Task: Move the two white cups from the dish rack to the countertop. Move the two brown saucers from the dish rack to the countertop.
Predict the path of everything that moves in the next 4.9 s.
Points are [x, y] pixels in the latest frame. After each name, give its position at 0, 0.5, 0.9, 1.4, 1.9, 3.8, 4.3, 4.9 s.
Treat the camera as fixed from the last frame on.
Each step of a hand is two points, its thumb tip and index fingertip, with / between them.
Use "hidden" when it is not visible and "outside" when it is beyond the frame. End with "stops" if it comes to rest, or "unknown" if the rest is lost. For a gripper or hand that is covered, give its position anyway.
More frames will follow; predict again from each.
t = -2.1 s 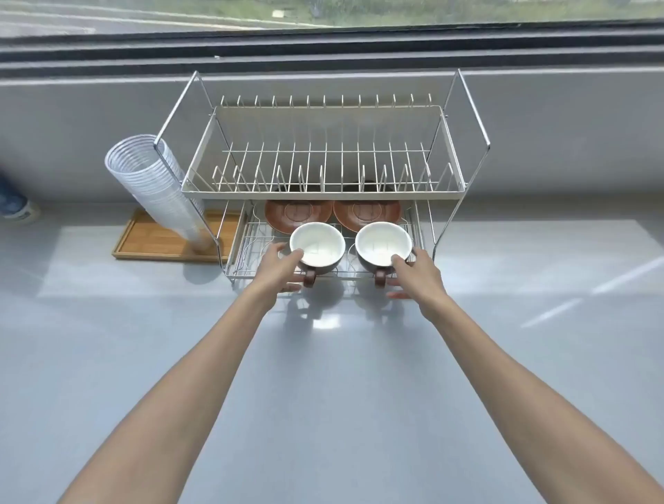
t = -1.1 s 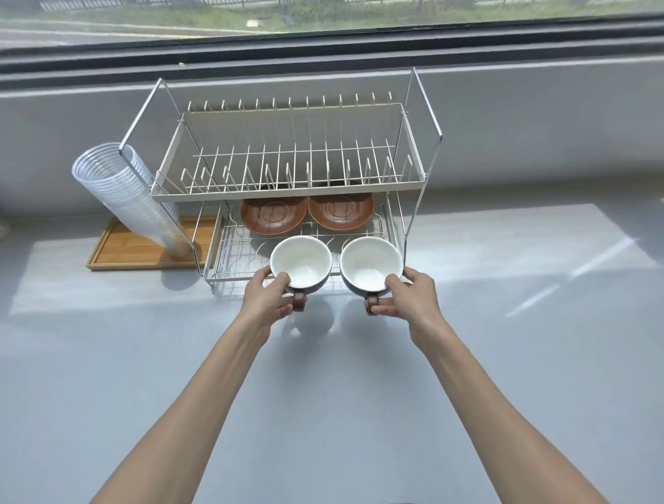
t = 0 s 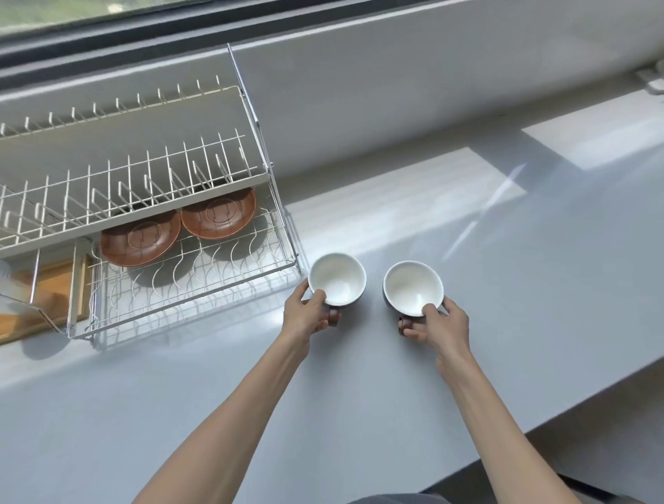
brown saucer: [219, 212] [219, 212] [219, 212] [219, 212] [219, 212] [222, 218] [205, 257] [238, 351]
left hand: [321, 301]/[312, 281] [320, 304]/[319, 283] [318, 292]/[311, 284] [292, 328]/[291, 308] [194, 335]/[191, 307] [202, 245]/[200, 246] [175, 289]/[179, 282] [191, 381]/[200, 360]
right hand: [427, 314]/[423, 297] [421, 317]/[418, 298] [416, 310]/[421, 301] [374, 317]/[386, 315] [252, 321]/[254, 288] unknown

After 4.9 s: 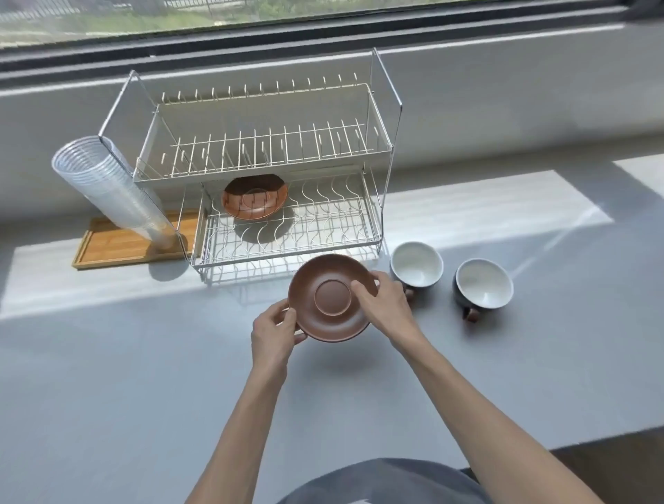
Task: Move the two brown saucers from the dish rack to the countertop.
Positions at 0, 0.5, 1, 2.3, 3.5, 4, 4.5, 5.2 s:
brown saucer: [332, 297] [387, 345] [450, 369] [459, 376] stops
brown saucer: [255, 196] [255, 196] [255, 196] [255, 196] [255, 196] [260, 200] [265, 204] [315, 276]
left hand: [290, 314]/[297, 300] [344, 348]/[356, 340] [406, 361]/[416, 369] [361, 327]/[355, 318] [237, 227]/[228, 220] unknown
right hand: [355, 282]/[366, 273] [414, 334]/[422, 329] [481, 361]/[489, 361] [390, 326]/[401, 308] [277, 219]/[279, 206] unknown

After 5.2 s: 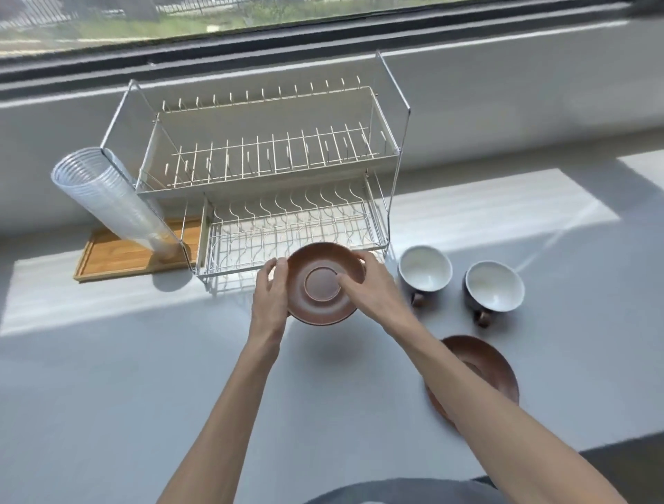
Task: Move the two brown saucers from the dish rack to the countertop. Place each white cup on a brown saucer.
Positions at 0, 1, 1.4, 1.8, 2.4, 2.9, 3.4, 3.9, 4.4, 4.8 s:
white and brown cup: [493, 289] [493, 289] [493, 289] [493, 289] [493, 289] [493, 289] [489, 288] [499, 304] [480, 364] [479, 377]
brown saucer: [324, 284] [369, 358] stops
left hand: [282, 258]/[284, 257] [339, 329]/[334, 324] [348, 334]/[337, 325] [369, 354]/[353, 335] [482, 311]/[471, 287] [502, 287]/[480, 258] [486, 289]/[477, 273] [488, 313]/[482, 286] [465, 379]/[466, 350] [462, 394]/[461, 363]
right hand: [341, 275]/[350, 253] [389, 357]/[401, 331] [389, 359]/[398, 335] [398, 349]/[403, 333] [492, 308]/[499, 297] [518, 288]/[542, 277] [517, 285]/[516, 286] [528, 304]/[527, 300] [507, 368]/[507, 361] [505, 383]/[506, 375]

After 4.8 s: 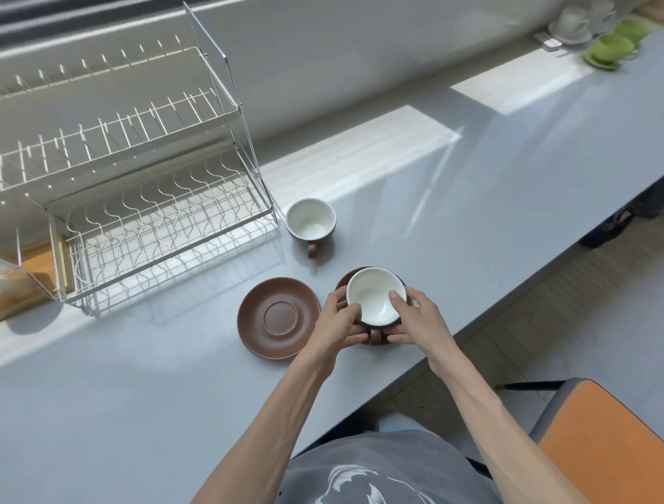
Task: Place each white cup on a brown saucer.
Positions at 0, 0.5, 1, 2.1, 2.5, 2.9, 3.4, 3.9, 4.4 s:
white and brown cup: [310, 221] [310, 221] [310, 221] [313, 220] [310, 223] [296, 243] [275, 293] [271, 308] [272, 312]
left hand: [359, 315]/[357, 291] [351, 297]/[352, 288] [330, 276]/[325, 262] [305, 224]/[287, 207] [305, 224]/[288, 211] [291, 244]/[274, 228] [264, 298]/[252, 280] [261, 314]/[249, 292] [265, 318]/[246, 298]
right hand: [391, 293]/[395, 287] [390, 287]/[396, 284] [362, 256]/[371, 245] [316, 215]/[332, 205] [312, 216]/[324, 213] [299, 236]/[313, 229] [276, 285]/[292, 273] [276, 292]/[285, 285] [279, 296]/[287, 288]

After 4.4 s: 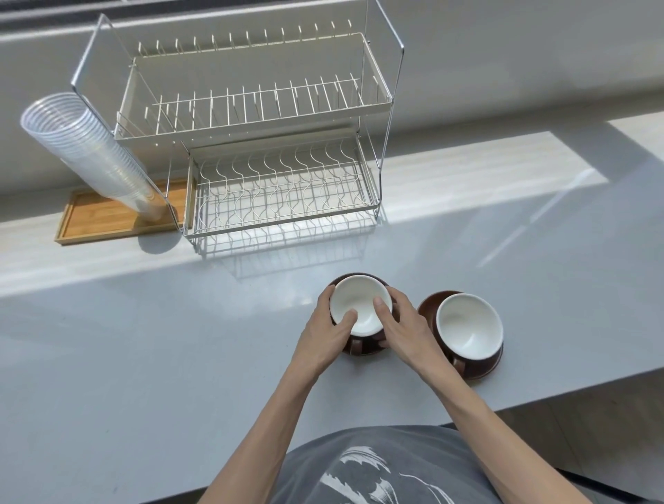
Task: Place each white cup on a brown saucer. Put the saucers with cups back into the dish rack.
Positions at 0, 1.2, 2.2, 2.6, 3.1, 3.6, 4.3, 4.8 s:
white and brown cup: [360, 307] [355, 304] [330, 201] [324, 169] [321, 162] stops
brown saucer: [359, 316] [355, 313] [331, 218] [325, 188] [323, 179] stops
left hand: [355, 311]/[338, 284] [329, 291]/[330, 294] [299, 189]/[295, 197] [297, 155]/[293, 165] [295, 155]/[290, 165] [304, 169]/[298, 167] [354, 229]/[352, 209] [423, 276]/[414, 245]
right hand: [374, 295]/[378, 288] [378, 285]/[369, 292] [353, 182]/[353, 201] [347, 157]/[349, 166] [346, 152]/[349, 159] [343, 151]/[338, 161] [371, 226]/[374, 211] [454, 269]/[464, 244]

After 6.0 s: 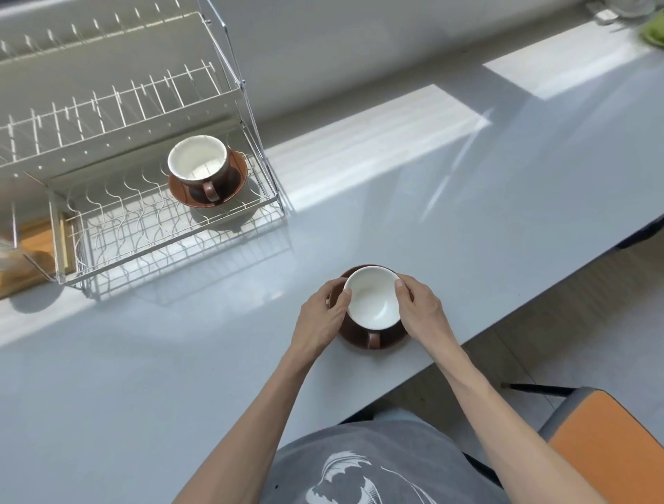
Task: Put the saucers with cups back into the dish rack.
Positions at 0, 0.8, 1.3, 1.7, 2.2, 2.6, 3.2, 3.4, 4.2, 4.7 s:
white and brown cup: [373, 299] [275, 301] [191, 280] [124, 232] [113, 202] [109, 201] [104, 200] stops
brown saucer: [371, 310] [286, 310] [210, 292] [147, 247] [132, 220] [127, 218] [118, 214] stops
left hand: [350, 287]/[352, 280] [242, 299]/[249, 289] [143, 284]/[155, 273] [70, 230]/[87, 222] [74, 202]/[79, 200] unknown
right hand: [401, 281]/[389, 285] [294, 272]/[286, 274] [203, 247]/[204, 262] [138, 198]/[138, 216] [125, 174]/[132, 188] unknown

